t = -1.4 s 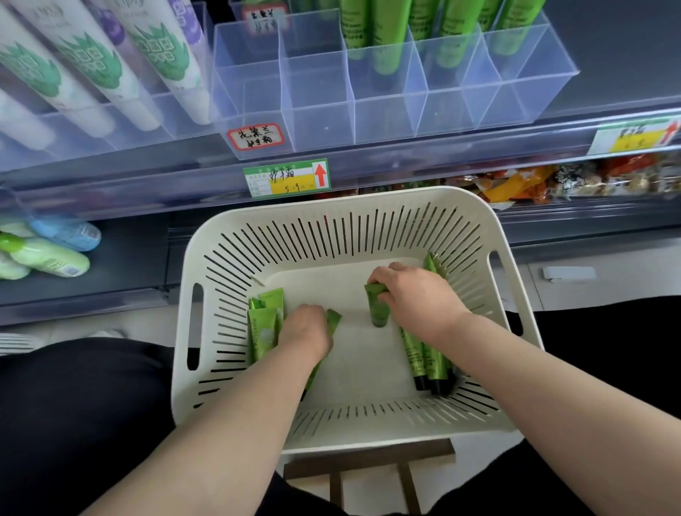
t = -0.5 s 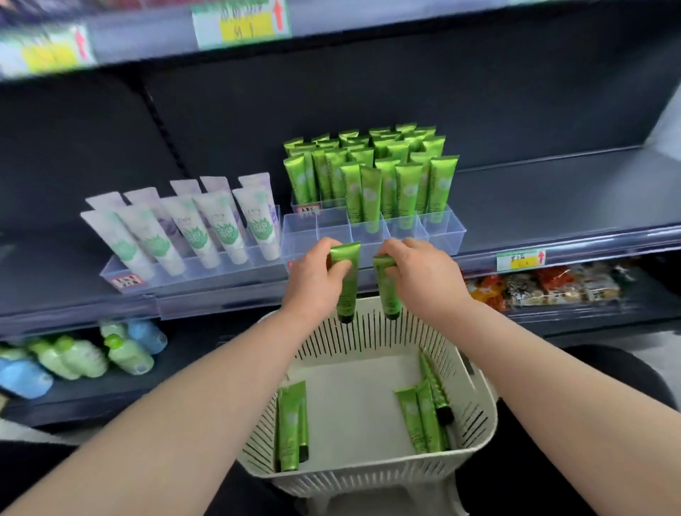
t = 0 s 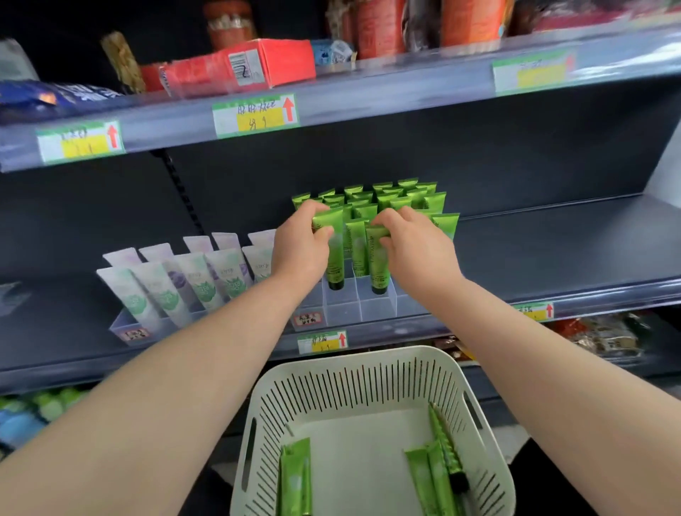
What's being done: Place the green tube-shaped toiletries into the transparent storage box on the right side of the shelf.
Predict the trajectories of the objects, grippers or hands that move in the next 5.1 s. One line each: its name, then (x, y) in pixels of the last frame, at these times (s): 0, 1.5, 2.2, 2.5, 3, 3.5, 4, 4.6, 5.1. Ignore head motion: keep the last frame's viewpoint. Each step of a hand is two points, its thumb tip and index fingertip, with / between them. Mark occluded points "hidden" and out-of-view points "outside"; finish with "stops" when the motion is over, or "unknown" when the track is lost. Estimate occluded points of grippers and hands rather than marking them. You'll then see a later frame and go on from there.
green tube with black cap: (378, 259) (342, 241) (341, 259) stops
green tube with black cap: (422, 482) (422, 482) (422, 482) (422, 482) (422, 482) (422, 482) (402, 484) (376, 488) (363, 462)
left hand: (326, 223)/(328, 206) (308, 258)/(313, 245) (312, 263)/(318, 250) (319, 285)/(324, 270) (347, 387)/(353, 370) (356, 421)/(361, 403) (338, 433)/(344, 418) (298, 452)/(308, 444) (299, 468)/(308, 448)
right hand: (389, 232)/(376, 215) (347, 215)/(340, 200) (346, 235)/(334, 219) (359, 257)/(344, 239) (410, 402)/(393, 382) (425, 464)/(410, 435) (413, 475)/(404, 447) (390, 476)/(378, 462) (372, 453)/(368, 447)

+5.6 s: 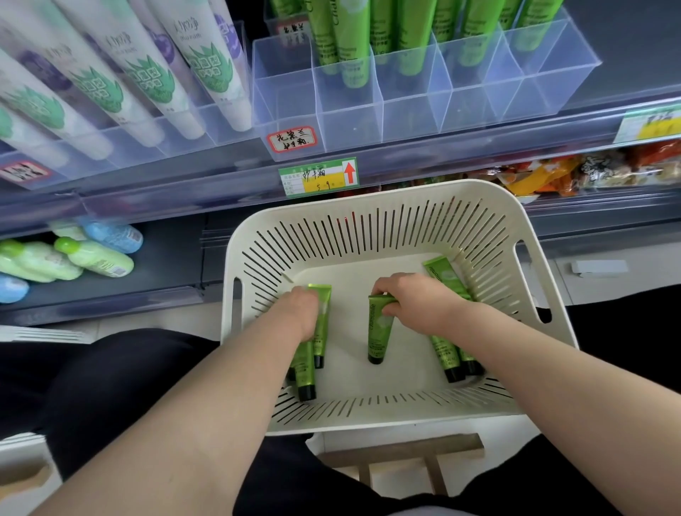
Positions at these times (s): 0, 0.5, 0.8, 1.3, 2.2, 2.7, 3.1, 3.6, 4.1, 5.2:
green tube with black cap: (304, 364) (314, 355) (347, 312) (311, 21) outside (256, 16) stops
green tube with black cap: (380, 328) (384, 317) (405, 289) (475, 78) outside outside outside (285, 30) (288, 35) (288, 35)
green tube with black cap: (449, 280) (449, 280) (449, 280) (449, 280) (449, 280) (449, 280) (449, 280) (449, 280) (449, 280) (409, 301)
left hand: (308, 330)/(310, 301) (333, 320)/(329, 308) (350, 264)/(357, 251) outside outside outside (170, 21)/outside (210, 73)/(232, 41) (322, 199)/(337, 180) (323, 321)/(338, 305)
right hand: (383, 305)/(373, 291) (390, 295)/(379, 282) (405, 258)/(393, 244) outside outside outside outside outside (413, 163)/(392, 138) (422, 304)/(417, 273)

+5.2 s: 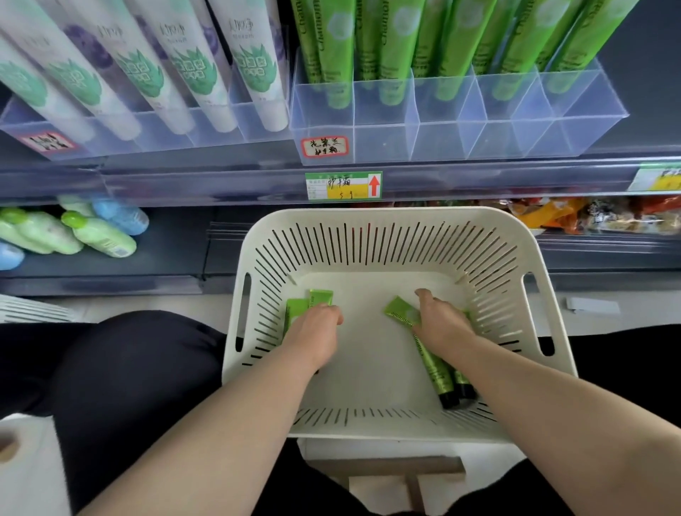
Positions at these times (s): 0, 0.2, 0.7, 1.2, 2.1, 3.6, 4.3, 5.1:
green tube with black cap: (320, 299) (320, 299) (334, 311) (357, 307) outside (562, 57) stops
green tube with black cap: (410, 317) (403, 313) (419, 313) (428, 297) (648, 23) (621, 53) stops
left hand: (323, 328)/(339, 313) (318, 322)/(331, 311) (322, 315)/(321, 299) (368, 290)/(364, 279) outside (517, 91)/(531, 61) (348, 304)/(359, 283) (309, 343)/(309, 314)
right hand: (422, 322)/(420, 291) (405, 310)/(406, 297) (419, 292)/(413, 278) (430, 278)/(419, 263) outside (648, 120)/(614, 55) (448, 314)/(415, 284) (425, 328)/(409, 316)

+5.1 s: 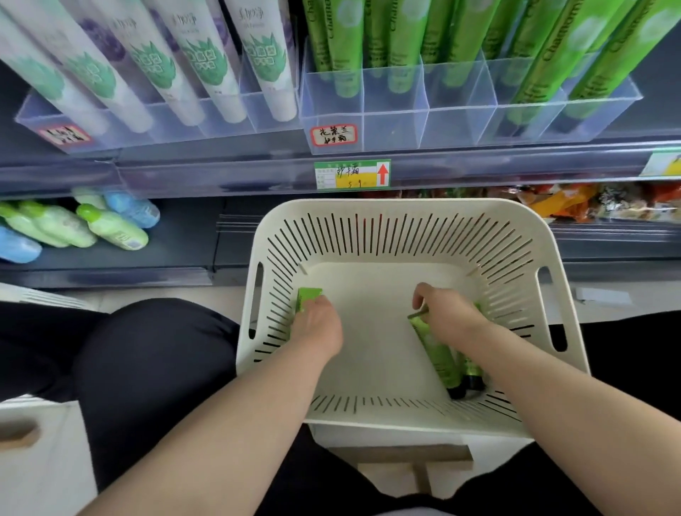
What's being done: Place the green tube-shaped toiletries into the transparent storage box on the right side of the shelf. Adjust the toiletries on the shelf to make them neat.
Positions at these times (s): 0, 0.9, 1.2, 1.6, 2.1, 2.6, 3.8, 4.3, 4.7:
green tube with black cap: (308, 301) (358, 299) (371, 276) (376, 201) (385, 143) outside (404, 44) stops
green tube with black cap: (437, 353) (428, 316) (444, 297) (495, 169) (485, 3) (490, 51) stops
left hand: (319, 332)/(318, 304) (363, 304)/(354, 298) (389, 261)/(380, 260) (396, 166)/(386, 160) (411, 79)/(405, 58) outside (419, 118)/(450, 107) (367, 303)/(390, 306) (356, 306)/(379, 310)
right hand: (434, 317)/(417, 305) (436, 296)/(416, 285) (453, 276)/(434, 259) (537, 110)/(507, 83) outside outside (512, 220)/(483, 191) (476, 317)/(457, 295) (467, 315)/(456, 301)

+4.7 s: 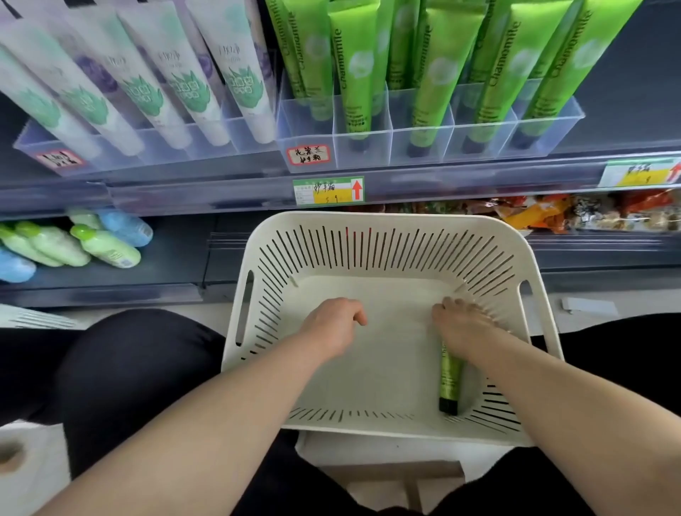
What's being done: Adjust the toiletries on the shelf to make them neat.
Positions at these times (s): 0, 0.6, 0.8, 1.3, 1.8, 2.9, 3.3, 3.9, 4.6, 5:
green tube with black cap: (450, 375) (415, 332) (392, 327) (285, 351) (106, 161) (308, 34) outside stops
left hand: (339, 318)/(362, 322) (352, 304)/(362, 291) (374, 296)/(360, 261) (314, 278)/(313, 249) (232, 118)/(214, 121) (302, 2)/outside outside outside outside outside
right hand: (449, 325)/(439, 312) (410, 283)/(397, 278) (395, 252)/(378, 248) (339, 239)/(334, 198) (380, 162)/(362, 120) (480, 125)/(455, 96) (601, 92)/(575, 58) (628, 25)/outside outside outside

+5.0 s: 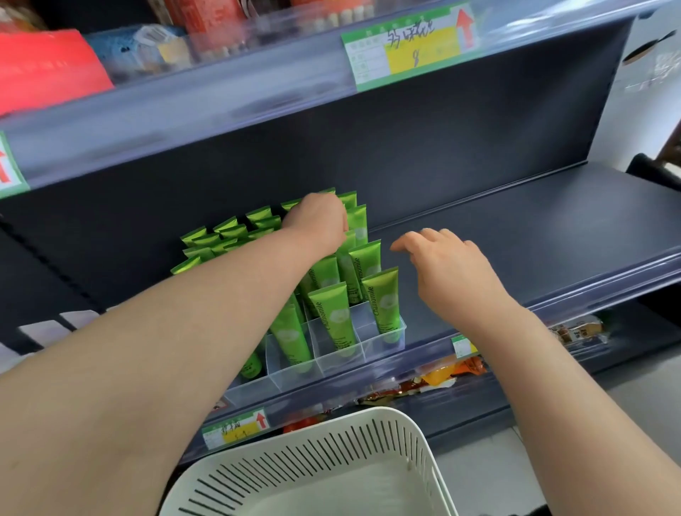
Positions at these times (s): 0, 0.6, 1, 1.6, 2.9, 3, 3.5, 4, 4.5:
left hand: (335, 230)/(343, 230) (342, 212)/(351, 214) (310, 244)/(313, 237) (324, 257)/(321, 262) (268, 241)/(275, 237) (264, 248)/(273, 244) (273, 270)/(278, 265) (257, 245)/(257, 245) (264, 250)/(277, 245)
right hand: (427, 258)/(395, 235) (428, 257)/(396, 233) (328, 273)/(321, 263) (329, 275)/(327, 278) (270, 299)/(282, 290) (270, 300)/(282, 300) (273, 297)/(279, 291) (306, 269)/(292, 261) (299, 266)/(305, 267)

